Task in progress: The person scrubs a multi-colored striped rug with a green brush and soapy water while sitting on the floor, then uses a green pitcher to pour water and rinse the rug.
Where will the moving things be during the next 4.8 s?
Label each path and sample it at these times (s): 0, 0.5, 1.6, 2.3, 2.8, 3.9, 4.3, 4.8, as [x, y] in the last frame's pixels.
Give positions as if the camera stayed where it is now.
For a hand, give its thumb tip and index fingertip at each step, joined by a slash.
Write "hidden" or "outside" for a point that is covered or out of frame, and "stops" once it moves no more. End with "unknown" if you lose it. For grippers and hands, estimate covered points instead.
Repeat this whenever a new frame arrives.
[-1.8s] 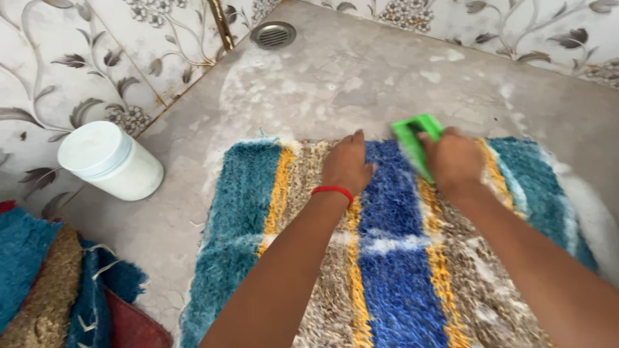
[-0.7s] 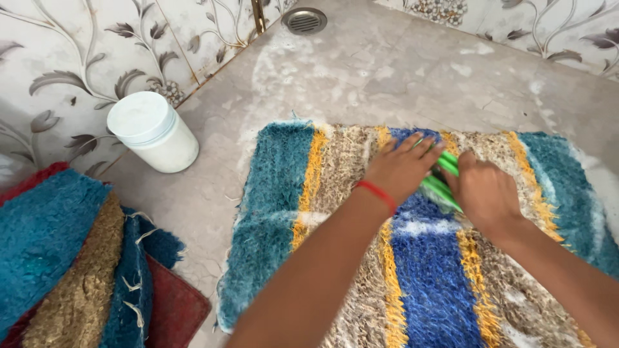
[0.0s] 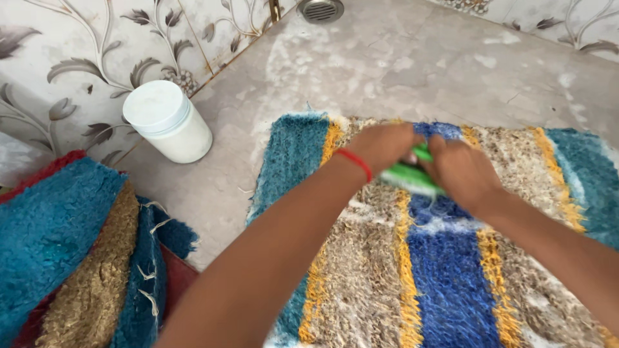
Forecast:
green scrub brush: [412, 172] [344, 198] [305, 122] [311, 172] [301, 162] [359, 97] [373, 234] [426, 232]
left hand: [413, 154]/[410, 155] [339, 187]/[337, 178] [290, 116]/[302, 105] [297, 173]/[310, 155] [289, 163]/[298, 145] [352, 92]/[351, 83] [357, 232]/[359, 215] [396, 232]/[408, 209]
right hand: [426, 158]/[432, 153] [352, 187]/[362, 176] [333, 128]/[324, 108] [335, 186]/[317, 149] [323, 178]/[307, 142] [372, 99]/[361, 76] [388, 243]/[372, 215] [446, 238]/[427, 217]

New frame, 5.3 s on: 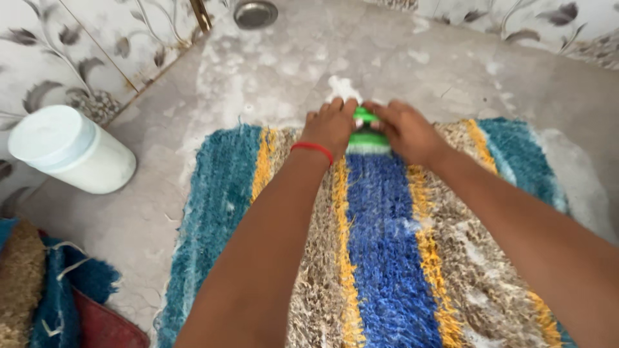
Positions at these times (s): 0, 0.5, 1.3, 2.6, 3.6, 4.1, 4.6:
green scrub brush: [366, 130] [412, 324] [443, 133] [480, 158] [576, 297] [511, 139] [546, 228]
left hand: [351, 126]/[355, 111] [395, 323]/[389, 308] [417, 127]/[435, 108] [457, 162]/[446, 129] [545, 277]/[567, 257] [496, 123]/[505, 115] [524, 211]/[541, 207]
right hand: [379, 127]/[364, 105] [426, 329]/[405, 303] [468, 131]/[449, 104] [507, 167]/[510, 145] [613, 315]/[591, 279] [546, 142]/[528, 122] [582, 237]/[575, 209]

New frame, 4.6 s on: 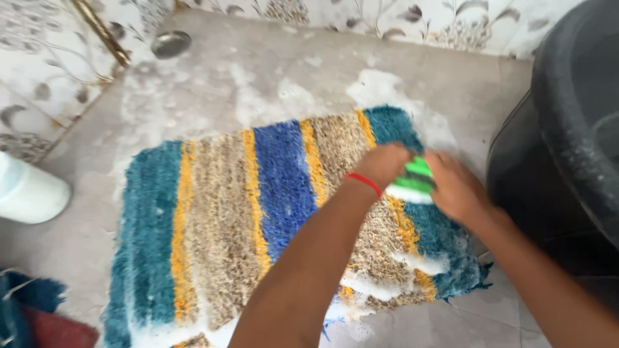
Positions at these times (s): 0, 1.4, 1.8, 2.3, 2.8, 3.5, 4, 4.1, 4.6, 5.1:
green scrub brush: [414, 180] [353, 299] [302, 240] [288, 161] [284, 165] [286, 169] [295, 166] [295, 164] [299, 204] [274, 228]
left hand: [398, 170]/[410, 165] [332, 281]/[351, 272] [284, 230]/[299, 215] [290, 183]/[278, 153] [289, 188]/[276, 157] [280, 194]/[277, 160] [288, 190]/[284, 156] [288, 186]/[282, 151] [259, 218]/[239, 182] [298, 270]/[301, 262]
right hand: [435, 180]/[426, 160] [346, 294]/[365, 284] [307, 230]/[320, 222] [300, 174]/[292, 154] [309, 184]/[291, 155] [306, 188]/[291, 159] [312, 181]/[293, 159] [310, 176]/[292, 151] [298, 198]/[308, 187] [276, 220]/[282, 206]

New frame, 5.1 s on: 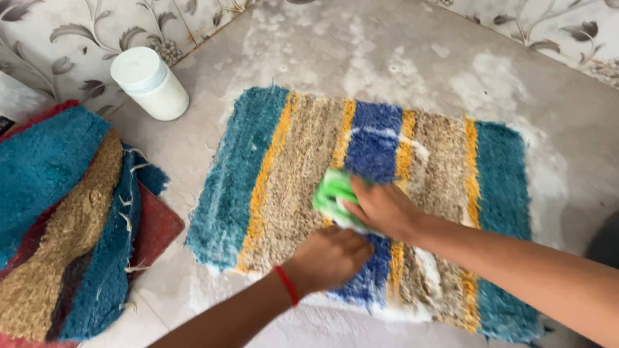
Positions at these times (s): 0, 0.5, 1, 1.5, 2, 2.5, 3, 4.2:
green scrub brush: [344, 201] [349, 171] [348, 202] [349, 195] [319, 212] [303, 219] [306, 208] [285, 233]
left hand: [354, 248]/[358, 242] [343, 290]/[328, 284] [354, 326]/[347, 320] [334, 230]/[331, 214] [318, 220]/[310, 208] [300, 229]/[291, 218] [271, 220]/[262, 165] [268, 249]/[268, 225]
right hand: [350, 196]/[358, 184] [347, 169]/[361, 159] [346, 207]/[357, 192] [346, 193]/[360, 179] [318, 218]/[327, 200] [296, 221]/[311, 210] [341, 225]/[355, 174] [311, 260]/[290, 215]

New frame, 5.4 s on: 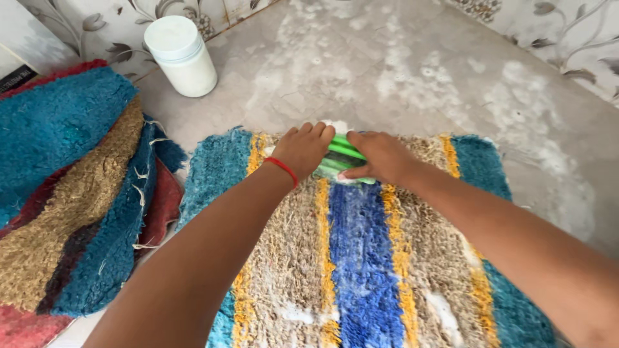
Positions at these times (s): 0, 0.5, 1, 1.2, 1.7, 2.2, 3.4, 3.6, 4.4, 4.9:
green scrub brush: [339, 158] [361, 319] [356, 164] [357, 186] [337, 285] [340, 164] [269, 133] [276, 136] [212, 246] [216, 128]
left hand: [322, 149]/[327, 135] [346, 327]/[339, 308] [347, 167]/[335, 151] [346, 191]/[335, 175] [319, 299]/[310, 276] [318, 165]/[322, 142] [252, 134]/[249, 115] [248, 133]/[254, 116] [193, 257]/[184, 237] [194, 124]/[197, 108]
right hand: [344, 180]/[354, 148] outside/[373, 315] [364, 186]/[372, 157] [362, 210]/[369, 182] [350, 314]/[354, 275] [346, 182]/[352, 154] [285, 135]/[293, 122] [283, 136]/[294, 125] [234, 237]/[236, 221] [219, 130]/[238, 119]

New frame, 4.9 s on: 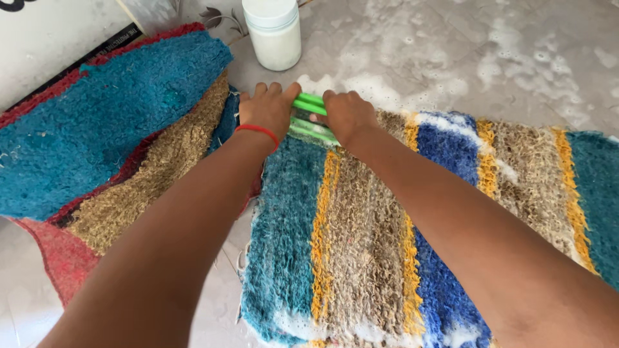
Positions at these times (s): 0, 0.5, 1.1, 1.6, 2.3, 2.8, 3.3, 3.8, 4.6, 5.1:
green scrub brush: [309, 119] [267, 294] outside [286, 324] [570, 311] [475, 316] [465, 316] [520, 287] [517, 218] [456, 201]
left hand: [288, 112]/[293, 96] [251, 309]/[246, 288] outside [275, 339]/[277, 313] [451, 301]/[431, 249] [452, 303]/[445, 258] [446, 247]/[445, 222] [458, 233]/[446, 215] [435, 227]/[439, 214] [438, 222]/[434, 194]
right hand: [312, 121]/[330, 112] [285, 301]/[297, 283] outside/[540, 344] [301, 346]/[322, 323] [580, 324]/[612, 338] [483, 316]/[506, 323] [480, 313]/[504, 319] [539, 281]/[546, 297] [528, 210]/[548, 228] [477, 191]/[491, 203]

